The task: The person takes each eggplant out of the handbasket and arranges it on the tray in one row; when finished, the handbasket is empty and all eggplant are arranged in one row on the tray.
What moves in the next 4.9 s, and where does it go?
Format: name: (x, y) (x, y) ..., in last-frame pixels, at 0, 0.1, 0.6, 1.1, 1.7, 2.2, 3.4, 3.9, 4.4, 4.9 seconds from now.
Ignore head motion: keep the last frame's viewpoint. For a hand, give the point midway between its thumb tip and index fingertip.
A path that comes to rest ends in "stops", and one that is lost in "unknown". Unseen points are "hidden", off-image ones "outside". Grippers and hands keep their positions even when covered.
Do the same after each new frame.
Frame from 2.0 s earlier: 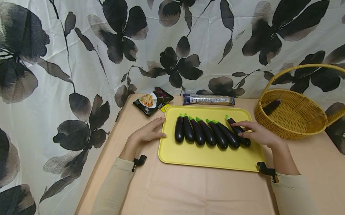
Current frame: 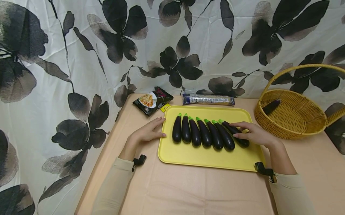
right hand: (232, 131) (233, 131) (232, 131) (242, 117) (271, 97) (275, 99) (271, 104) stops

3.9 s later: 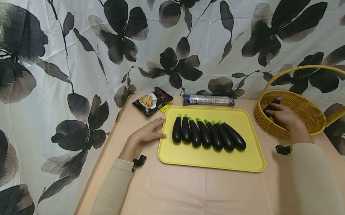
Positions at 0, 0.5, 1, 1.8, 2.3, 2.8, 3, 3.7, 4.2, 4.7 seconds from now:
dark eggplant with purple stem: (272, 106) (272, 107) (272, 107) (277, 105) (281, 101) (272, 106) (265, 109) (247, 125) (246, 130) (244, 135)
right hand: (270, 105) (271, 106) (270, 106) (276, 102) (281, 98) (272, 106) (264, 109) (246, 125) (244, 131) (242, 135)

